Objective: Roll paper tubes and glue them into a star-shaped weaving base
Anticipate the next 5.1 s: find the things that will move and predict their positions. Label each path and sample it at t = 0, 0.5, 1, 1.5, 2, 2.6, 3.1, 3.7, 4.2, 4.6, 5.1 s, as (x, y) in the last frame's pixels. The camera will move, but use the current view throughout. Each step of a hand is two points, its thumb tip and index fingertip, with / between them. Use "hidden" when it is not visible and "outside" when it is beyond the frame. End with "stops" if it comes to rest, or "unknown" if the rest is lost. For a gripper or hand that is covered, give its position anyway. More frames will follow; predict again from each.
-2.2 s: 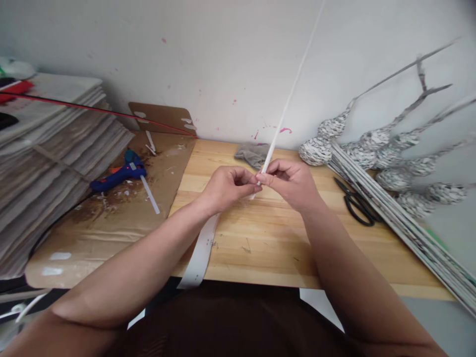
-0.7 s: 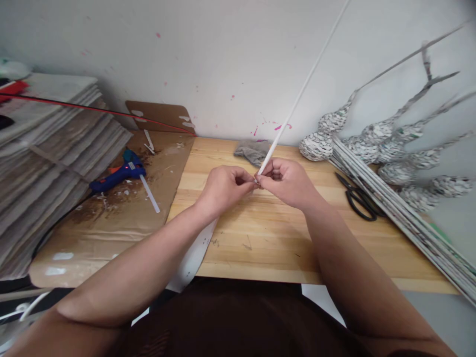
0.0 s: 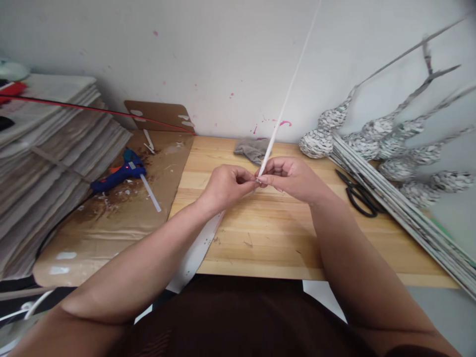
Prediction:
white rolled paper tube: (287, 97) (304, 99) (292, 102) (266, 104) (265, 103) (311, 100) (310, 132) (328, 138) (286, 189) (292, 195) (291, 203)
white paper strip: (201, 246) (202, 247) (207, 238) (210, 237) (213, 236) (206, 229) (195, 157) (189, 156) (191, 156) (196, 160) (200, 162)
left hand: (260, 183)/(258, 185) (256, 183)/(257, 184) (264, 194)/(262, 195) (265, 186)/(264, 190) (264, 190)/(262, 188) (261, 192)/(258, 179) (153, 116)/(149, 108) (231, 173)/(233, 169) (226, 165)/(222, 171) (230, 170)/(228, 170) (231, 172)/(227, 171)
right hand: (260, 180)/(258, 177) (258, 181)/(258, 173) (263, 187)/(261, 185) (258, 182)/(260, 178) (259, 183)/(262, 178) (262, 172)/(267, 165) (252, 162)/(261, 162) (233, 155)/(244, 157) (227, 180)/(226, 191) (241, 177)/(239, 175) (242, 181)/(237, 181)

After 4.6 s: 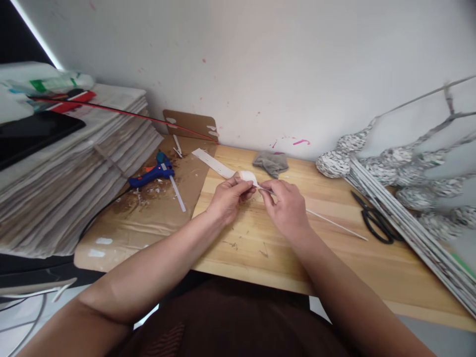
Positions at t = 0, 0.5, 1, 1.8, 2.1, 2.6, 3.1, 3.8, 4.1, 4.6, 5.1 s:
white rolled paper tube: (311, 212) (309, 219) (311, 217) (311, 217) (311, 219) (311, 216) (315, 219) stops
white paper strip: (224, 170) (227, 172) (232, 169) (238, 167) (238, 168) (238, 167) (247, 168) stops
right hand: (263, 189)/(260, 187) (263, 193)/(258, 192) (263, 194)/(259, 195) (262, 195)/(259, 196) (260, 198)/(259, 196) (262, 197)/(258, 199) stops

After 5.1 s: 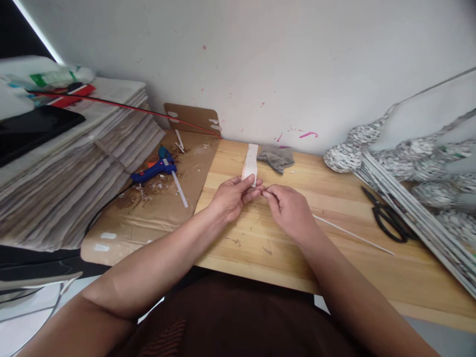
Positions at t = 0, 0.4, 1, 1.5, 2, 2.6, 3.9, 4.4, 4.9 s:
white rolled paper tube: (321, 219) (322, 218) (287, 192) (286, 193) (342, 216) (312, 220) (311, 210) (314, 215) (315, 218)
left hand: (254, 177)/(255, 178) (254, 176)/(256, 178) (245, 165)/(246, 167) (246, 167)/(247, 169) (246, 168)/(247, 169) (247, 166)/(247, 171) (245, 170)/(246, 170) stops
right hand: (266, 193)/(263, 196) (269, 190)/(267, 199) (269, 160)/(272, 164) (272, 160)/(275, 164) (270, 165)/(261, 163) (255, 183)/(252, 188) (256, 186)/(255, 191) stops

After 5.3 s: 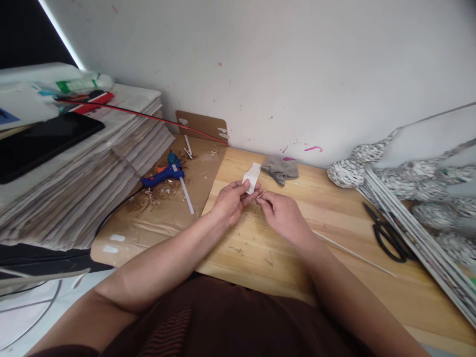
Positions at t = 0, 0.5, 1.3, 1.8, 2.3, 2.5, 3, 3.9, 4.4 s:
white paper strip: (252, 177) (251, 177) (253, 180) (249, 180) (249, 176) (251, 173) (246, 177) (247, 173) (242, 176)
left hand: (249, 182)/(251, 183) (248, 181)/(251, 182) (249, 180)/(252, 181) (246, 180)/(248, 182) (246, 179)/(245, 182) (246, 179)/(246, 182) (247, 179)/(250, 180) (244, 177)/(245, 181) (243, 174)/(245, 179)

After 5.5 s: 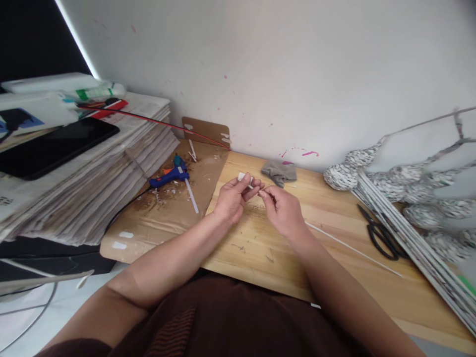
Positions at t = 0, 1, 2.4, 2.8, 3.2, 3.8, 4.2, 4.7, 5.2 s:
white rolled paper tube: (317, 229) (293, 270) (207, 235) (206, 238) (243, 287) (239, 284) (238, 284) (230, 278) (224, 280)
left hand: (249, 176)/(253, 179) (213, 204)/(220, 205) (193, 220)/(201, 217) (194, 221)/(202, 221) (194, 222)/(201, 219) (197, 228)/(203, 220) (198, 229)/(202, 221) (201, 229)/(202, 221) (195, 230)/(196, 224)
right hand: (263, 193)/(260, 197) (229, 222)/(228, 232) (211, 243)/(214, 249) (210, 243)/(212, 256) (205, 247)/(209, 256) (208, 243)/(208, 257) (208, 243)/(209, 254) (205, 231)/(209, 219) (198, 217)/(197, 222)

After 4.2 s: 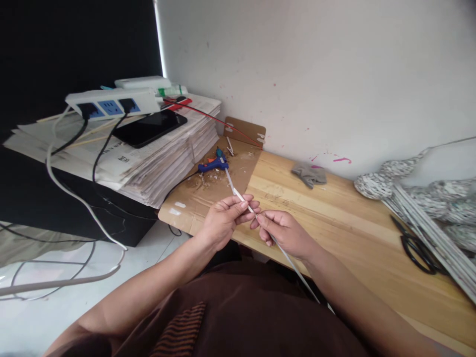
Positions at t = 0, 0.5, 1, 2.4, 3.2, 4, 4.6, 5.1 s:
white rolled paper tube: (283, 252) (275, 246) (270, 247) (224, 248) (222, 245) (208, 249) (212, 249) (214, 250)
blue hot glue gun: (215, 165) (215, 165) (215, 165) (220, 158) (227, 162) (209, 194) (203, 199) (207, 198)
left hand: (250, 204)/(251, 199) (252, 204)/(251, 199) (249, 203)/(245, 201) (204, 207)/(200, 208) (173, 181)/(168, 179) (170, 180)/(171, 179) stops
right hand: (257, 216)/(253, 228) (257, 205)/(258, 198) (249, 195)/(246, 199) (217, 162)/(216, 164) (221, 194)/(222, 176) (210, 216)/(206, 204) (206, 215)/(208, 215) (210, 213)/(215, 215)

